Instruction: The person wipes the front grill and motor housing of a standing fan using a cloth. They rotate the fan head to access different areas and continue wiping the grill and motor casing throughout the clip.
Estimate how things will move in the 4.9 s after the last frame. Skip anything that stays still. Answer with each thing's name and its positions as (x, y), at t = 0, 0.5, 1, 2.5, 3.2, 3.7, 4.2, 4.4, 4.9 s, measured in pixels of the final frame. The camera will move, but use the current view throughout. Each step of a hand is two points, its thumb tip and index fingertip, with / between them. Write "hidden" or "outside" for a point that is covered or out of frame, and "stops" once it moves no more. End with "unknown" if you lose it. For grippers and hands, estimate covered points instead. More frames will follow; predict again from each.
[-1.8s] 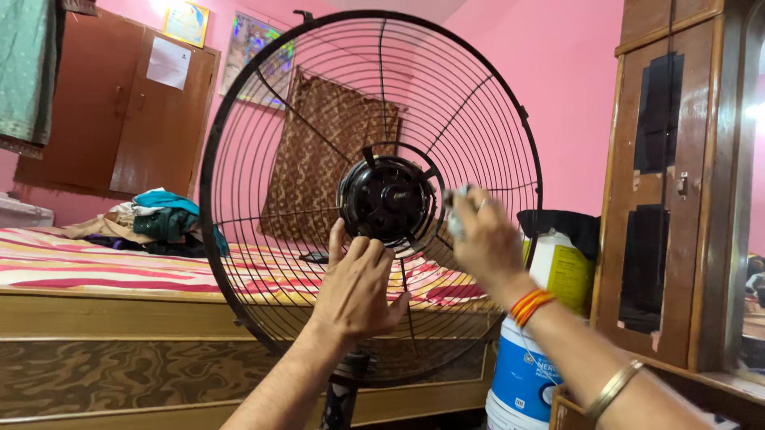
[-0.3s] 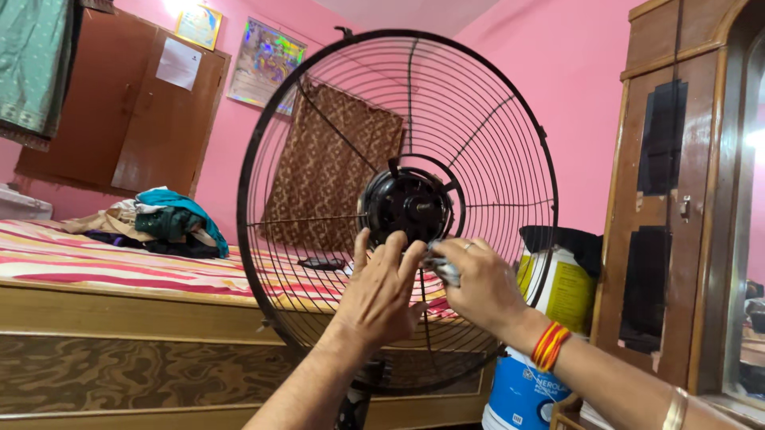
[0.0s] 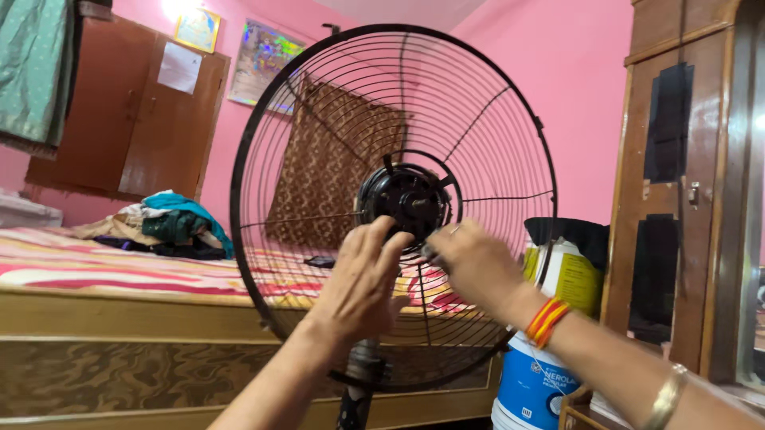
black standing fan: (403, 204) (406, 211) (423, 207) (405, 202) (408, 204) stops
dirty wiping cloth: (435, 253) (460, 235) (452, 253) (466, 260) (487, 284) (514, 245) (521, 201) (512, 245) (442, 360)
left hand: (406, 300)/(408, 234) (378, 284)/(391, 228) (380, 264)/(405, 221) (422, 319)/(405, 264) (419, 316)/(407, 261) (418, 315)/(406, 262) (421, 312)/(406, 259) (419, 312)/(409, 258) (412, 311)/(409, 261)
right hand: (450, 253)/(432, 241) (464, 241)/(450, 226) (470, 270)/(450, 243) (467, 270)/(468, 245) (494, 297)/(485, 276) (529, 256)/(521, 239) (527, 201)/(525, 194) (524, 259)/(520, 236) (470, 379)/(437, 360)

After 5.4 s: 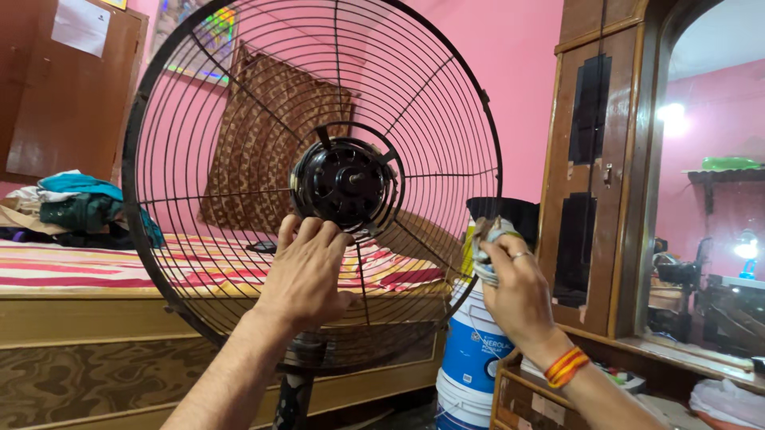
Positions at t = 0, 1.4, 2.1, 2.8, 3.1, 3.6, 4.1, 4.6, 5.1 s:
dirty wiping cloth: (488, 245) (463, 287) (395, 362) (437, 336) (410, 346) (498, 276) (499, 282) (490, 252) (467, 243)
left hand: (348, 293)/(345, 241) (350, 294)/(345, 240) (349, 294)/(343, 241) (354, 298)/(344, 242) (356, 298)/(346, 240) (362, 301)/(351, 235) (373, 281)/(340, 252) (365, 257)/(336, 252) (354, 258)/(322, 250)
right hand: (492, 272)/(485, 244) (478, 304)/(465, 277) (399, 374)/(395, 341) (435, 337)/(441, 316) (411, 357)/(417, 329) (495, 280)/(501, 257) (496, 286)/(506, 265) (488, 259)/(498, 234) (464, 249)/(473, 233)

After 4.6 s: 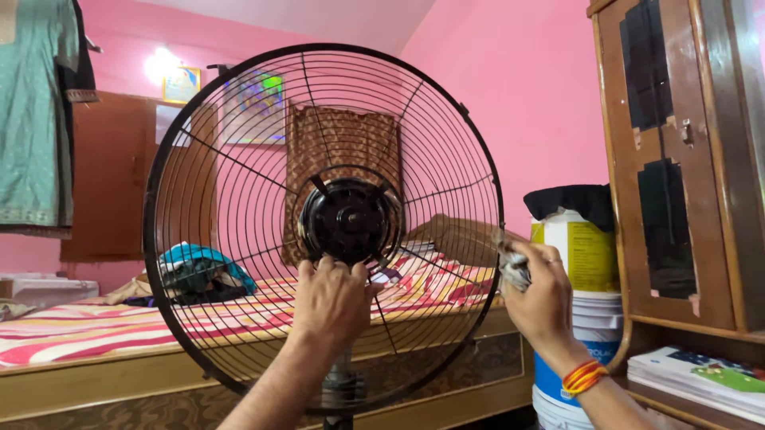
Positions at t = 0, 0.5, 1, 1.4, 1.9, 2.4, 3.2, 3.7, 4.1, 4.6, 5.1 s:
black standing fan: (348, 221) (333, 224) (322, 225) (316, 228) (311, 229) (307, 225) (309, 216) (323, 217) (333, 215) (329, 219) (320, 222)
dirty wiping cloth: (513, 262) (491, 254) (497, 236) (456, 221) (407, 216) (395, 227) (264, 401) outside (285, 402) (342, 414) (318, 385)
left hand: (378, 284)/(353, 283) (366, 287)/(339, 283) (351, 290)/(324, 293) (344, 294)/(314, 299) (339, 296)/(310, 302) (332, 294)/(307, 294) (134, 296)/(73, 275) (139, 312)/(162, 319) (179, 339)/(187, 337) (176, 348)/(179, 343) (177, 356)/(183, 349)
right hand: (513, 270)/(517, 241) (490, 261)/(497, 243) (494, 234)/(496, 220) (462, 223)/(456, 214) (414, 226)/(413, 206) (401, 232)/(401, 215) (293, 403)/(264, 377) outside (334, 422)/(288, 387) (384, 413)/(335, 394) (351, 378)/(326, 375)

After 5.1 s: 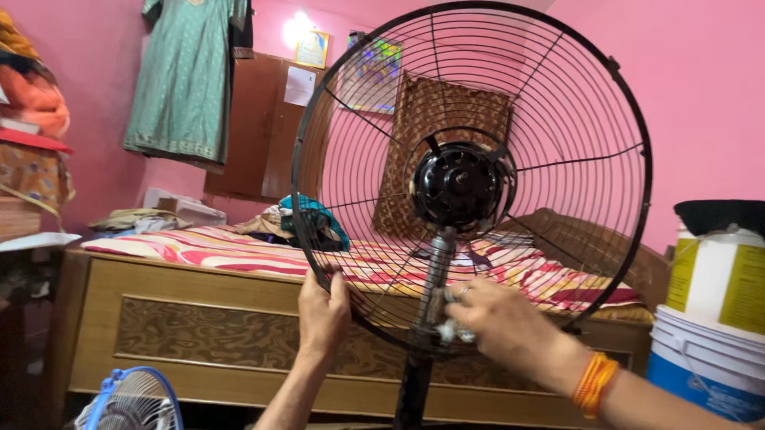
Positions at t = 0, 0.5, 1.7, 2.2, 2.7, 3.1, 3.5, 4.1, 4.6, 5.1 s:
black standing fan: (458, 186) (463, 168) (448, 191) (460, 191) (459, 194) (451, 193) (454, 182) (451, 190) stops
dirty wiping cloth: (448, 318) (509, 378) (558, 314) (622, 324) (626, 282) (590, 277) (621, 236) (543, 177) (523, 142) (515, 189)
left hand: (338, 272)/(340, 269) (411, 388)/(412, 366) (436, 388)/(428, 367) (438, 381)/(424, 371) (447, 344)/(406, 323) (445, 354)/(415, 335) (457, 329)/(425, 294) (496, 229)/(496, 220) (491, 220)/(491, 222) (490, 208)/(488, 214)
right hand: (477, 319)/(456, 312) (552, 408)/(509, 366) (569, 306)/(548, 287) (628, 299)/(624, 291) (640, 278)/(638, 255) (602, 273)/(601, 256) (607, 248)/(622, 223) (571, 183)/(548, 173) (546, 149)/(532, 145) (553, 194)/(529, 184)

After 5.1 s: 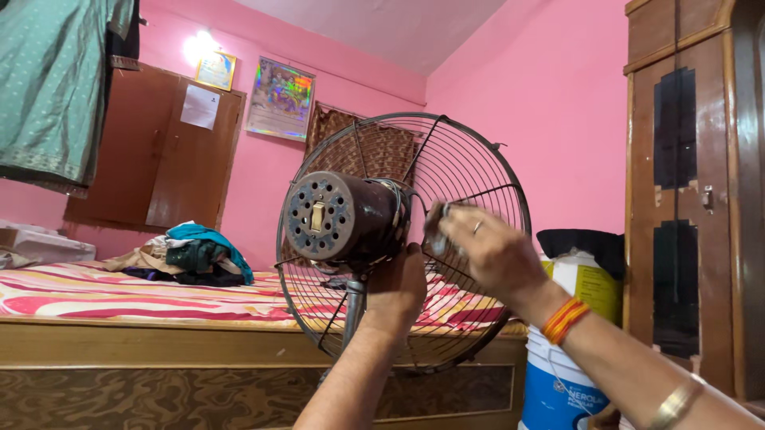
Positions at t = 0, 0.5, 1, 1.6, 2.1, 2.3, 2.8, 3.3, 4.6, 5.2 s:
dirty wiping cloth: (439, 229) (452, 207) (434, 240) (467, 225) (491, 242) (490, 279) (525, 244) (526, 194) (503, 195) (516, 188)
left hand: (413, 246)/(411, 251) (415, 250)/(413, 256) (410, 259)/(411, 257) (405, 264)/(409, 253) (409, 264)/(412, 256) (405, 271)/(414, 240) (403, 266)/(416, 232) (405, 267)/(416, 244) (403, 267)/(420, 233) (404, 265)/(413, 248)
right hand: (475, 236)/(452, 225) (466, 218)/(449, 206) (454, 247)/(439, 240) (498, 238)/(473, 226) (513, 260)/(491, 244) (523, 295)/(495, 275) (525, 266)/(521, 241) (530, 205)/(521, 184) (514, 214)/(497, 197) (519, 206)/(506, 190)

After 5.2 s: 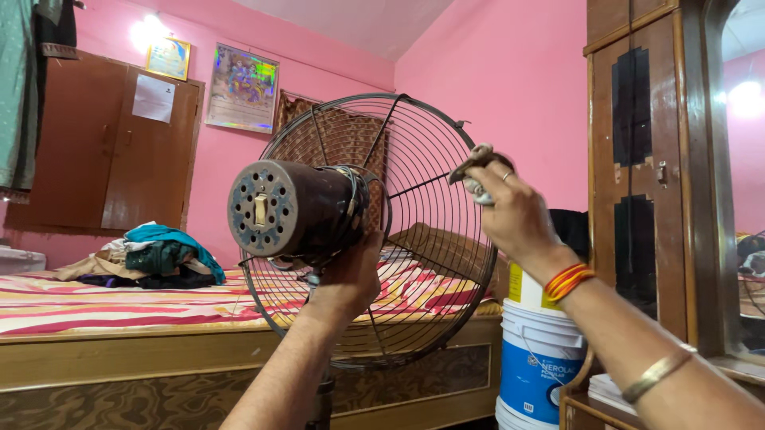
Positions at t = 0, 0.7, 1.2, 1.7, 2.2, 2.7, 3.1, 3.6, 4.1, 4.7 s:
dirty wiping cloth: (479, 171) (466, 180) (419, 269) (419, 269) (428, 275) (444, 277) (417, 326) (408, 340) (407, 341) (375, 325)
left hand: (368, 258)/(377, 239) (352, 260)/(359, 233) (417, 237)/(406, 247) (420, 237)/(403, 243) (419, 245)/(407, 245) (412, 248)/(390, 241) (410, 249)/(394, 256) (409, 250)/(378, 229) (404, 251)/(372, 231) (409, 272)/(392, 273)
right hand: (483, 190)/(469, 173) (467, 210)/(453, 190) (395, 302)/(384, 276) (397, 298)/(391, 267) (425, 297)/(420, 281) (441, 307)/(443, 299) (438, 351)/(425, 337) (428, 360)/(420, 351) (414, 362)/(408, 350) (377, 342)/(369, 327)

